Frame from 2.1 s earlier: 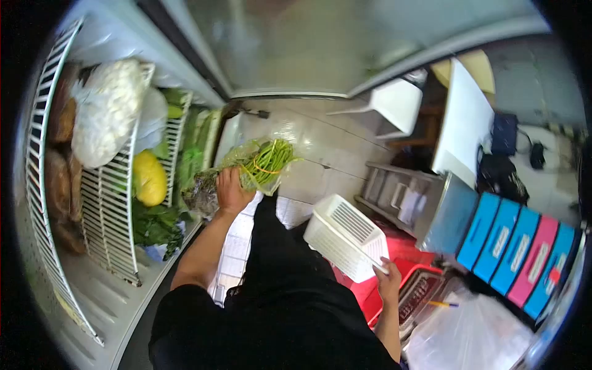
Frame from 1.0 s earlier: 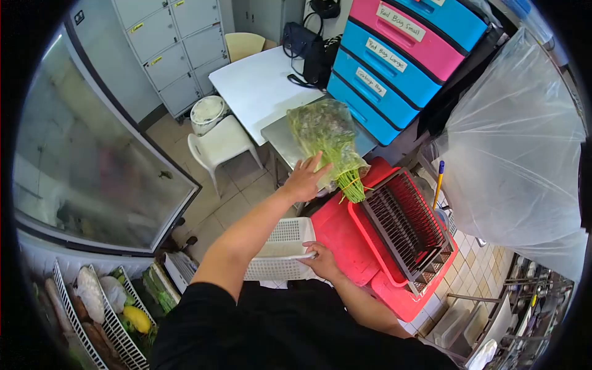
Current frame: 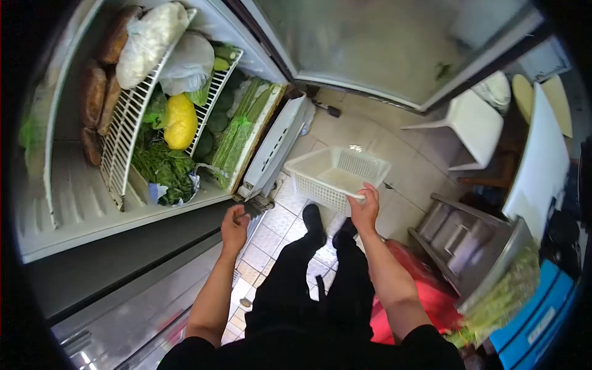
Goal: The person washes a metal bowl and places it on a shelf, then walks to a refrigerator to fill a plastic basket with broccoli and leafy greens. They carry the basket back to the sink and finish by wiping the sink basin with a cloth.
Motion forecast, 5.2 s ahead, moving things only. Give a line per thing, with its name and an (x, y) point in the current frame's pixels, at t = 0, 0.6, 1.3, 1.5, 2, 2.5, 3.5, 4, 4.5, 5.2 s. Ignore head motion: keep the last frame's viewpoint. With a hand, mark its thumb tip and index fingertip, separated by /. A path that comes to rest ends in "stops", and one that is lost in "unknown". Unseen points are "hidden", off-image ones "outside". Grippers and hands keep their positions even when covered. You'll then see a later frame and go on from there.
white plastic basket: (337, 178) (325, 162) (319, 157) stops
broccoli head: hidden (197, 139) (267, 138) (325, 152) (329, 152) (323, 142) stops
broccoli head: hidden hidden hidden hidden (194, 113) (254, 132) (317, 181) stops
broccoli head: hidden hidden hidden hidden hidden hidden (197, 89) (195, 92) (247, 107) (313, 159)
left hand: (245, 216)/(241, 208) (214, 141)/(188, 143) (276, 165)/(258, 156) (317, 174)/(308, 156) (206, 117)/(181, 115) (277, 153)/(251, 147) (229, 113)/(212, 96) (228, 112)/(210, 100) (264, 135)/(247, 124) (239, 103)/(211, 94)
right hand: (349, 198)/(359, 195) (321, 210)/(326, 202) (310, 158)/(307, 156) (326, 146)/(315, 147) (328, 154)/(333, 155) (323, 145)/(322, 150) (325, 137)/(328, 134) (323, 144)/(325, 141) (332, 142)/(332, 142) (338, 139)/(339, 141)

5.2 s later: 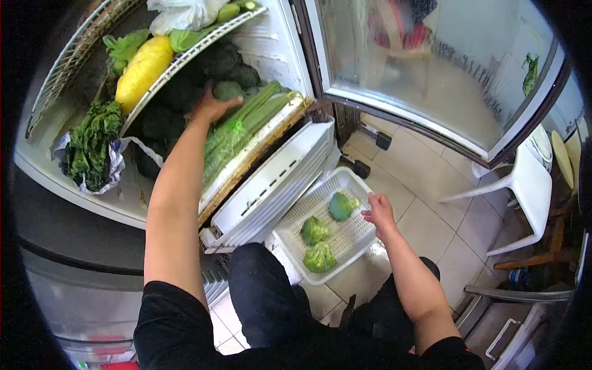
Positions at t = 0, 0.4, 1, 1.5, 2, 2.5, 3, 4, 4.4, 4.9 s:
broccoli head: (228, 92) (203, 95) (212, 100) (191, 101) (218, 103) (365, 212) (353, 237) stops
left hand: (240, 100)/(210, 79) (217, 109)/(186, 93) (220, 115)/(193, 93) (201, 115)/(174, 96) (234, 133)/(207, 92) (365, 230)/(353, 198) (346, 270)/(347, 265) (148, 134)/(140, 128) (153, 130)/(148, 125) (295, 199)/(272, 164)
right hand: (370, 194)/(369, 199) (362, 198)/(366, 199) (362, 201)/(367, 200) (364, 199)/(370, 199) (364, 196)/(370, 196) (408, 190)/(409, 193) (388, 186)/(390, 188) (383, 186)/(383, 183) (375, 182)/(374, 183) (348, 187)/(340, 185)

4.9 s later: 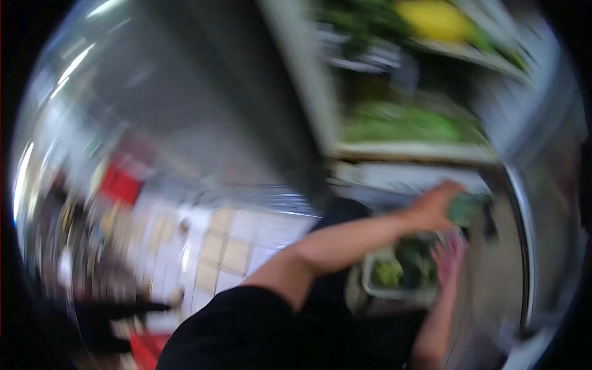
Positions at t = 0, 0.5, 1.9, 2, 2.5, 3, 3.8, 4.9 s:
glass refrigerator door: (550, 213) (565, 238) (517, 227) (517, 224) (514, 229) (516, 232) (523, 224) (558, 243)
broccoli head: (467, 208) (418, 243) (398, 243) stops
left hand: (451, 225)/(462, 188) (404, 260)/(420, 249) (392, 275)/(395, 276) (392, 278)/(396, 278) (393, 281)/(398, 278) (397, 280)/(399, 281) (479, 244)/(479, 242) (479, 95)/(462, 56)

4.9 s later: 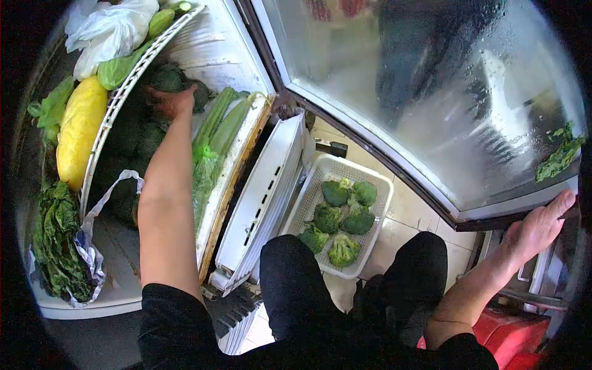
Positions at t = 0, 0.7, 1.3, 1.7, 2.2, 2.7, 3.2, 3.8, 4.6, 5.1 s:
glass refrigerator door: (435, 97) (429, 84) (442, 115) (421, 85) (434, 104) (428, 100) (406, 94) (432, 103) (423, 96) (421, 86)
broccoli head: (168, 80) (179, 79) (345, 185) (334, 204) stops
broccoli head: hidden hidden hidden hidden (184, 98) (342, 205) (326, 231) stops
broccoli head: hidden hidden hidden hidden hidden hidden (124, 130) (118, 151) (332, 172) (331, 175)
left hand: (192, 84)/(145, 86) (196, 95)/(174, 85) (338, 205)/(329, 193) (240, 92)/(226, 79) (189, 114)/(164, 94) (332, 229)/(318, 187) (140, 139)/(119, 140) (136, 153)/(100, 154) (338, 175)/(332, 148) (141, 154)/(126, 148)
right hand: (571, 196)/(555, 184) (564, 148)/(555, 142) (565, 148)/(556, 123) (551, 152)/(550, 142) (554, 152)/(553, 143) (558, 152)/(553, 145) (564, 154)/(561, 132) (558, 156)/(555, 145) (563, 158)/(558, 153) (560, 158)/(555, 153)

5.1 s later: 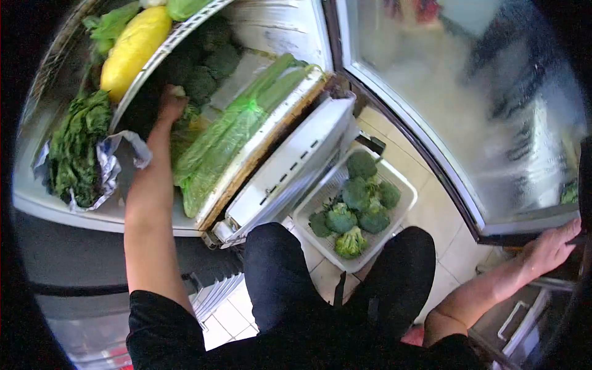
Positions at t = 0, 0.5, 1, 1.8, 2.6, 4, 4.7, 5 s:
glass refrigerator door: (472, 106) (479, 135) (470, 124) (463, 123) (484, 150) (458, 101) (464, 93) (470, 92)
broccoli head: (183, 106) (310, 120) (384, 199) stops
broccoli head: hidden hidden hidden hidden hidden (199, 55) (183, 67) (173, 74)
left hand: (185, 93)/(172, 84) (302, 127)/(285, 110) (366, 175)/(359, 164) (157, 117)/(149, 116) (371, 223)/(362, 222) (213, 71)/(184, 49) (197, 82)/(165, 70) (187, 81)/(170, 78)

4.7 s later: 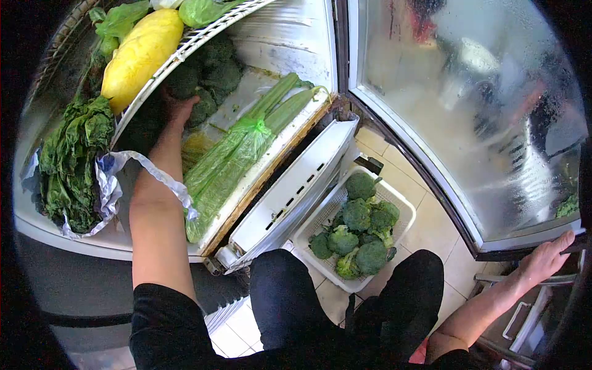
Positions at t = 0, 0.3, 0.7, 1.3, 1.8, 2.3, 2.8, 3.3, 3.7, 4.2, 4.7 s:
glass refrigerator door: (467, 116) (474, 115) (477, 159) (478, 164) (481, 171) (469, 137) (459, 124) (454, 124) (454, 129) (486, 172) (496, 181)
broccoli head: (321, 245) (321, 245) (321, 245) (321, 245) (337, 259) (344, 267) stops
broccoli head: (183, 81) (172, 88) (199, 80) (339, 216) (327, 210) stops
broccoli head: hidden hidden hidden hidden hidden hidden hidden hidden hidden (147, 120) (215, 121)
left hand: (197, 98)/(164, 83) (187, 97)/(168, 92) (176, 70)/(186, 67) (326, 234)/(326, 205) (343, 252)/(331, 235) (354, 273)/(349, 251) (363, 232)/(354, 224) (379, 193)/(376, 187) (186, 74)/(169, 69) (152, 111)/(142, 112) (205, 115)/(196, 109)
right hand: (572, 233)/(567, 232) (570, 236)/(570, 233) (571, 233)/(567, 227) (553, 230)/(561, 222) (555, 233)/(555, 234) (568, 244)/(570, 223) (573, 218)/(576, 212) (569, 221)/(571, 217) (567, 221)/(567, 216) (570, 217)/(565, 206) (570, 225)/(576, 200)

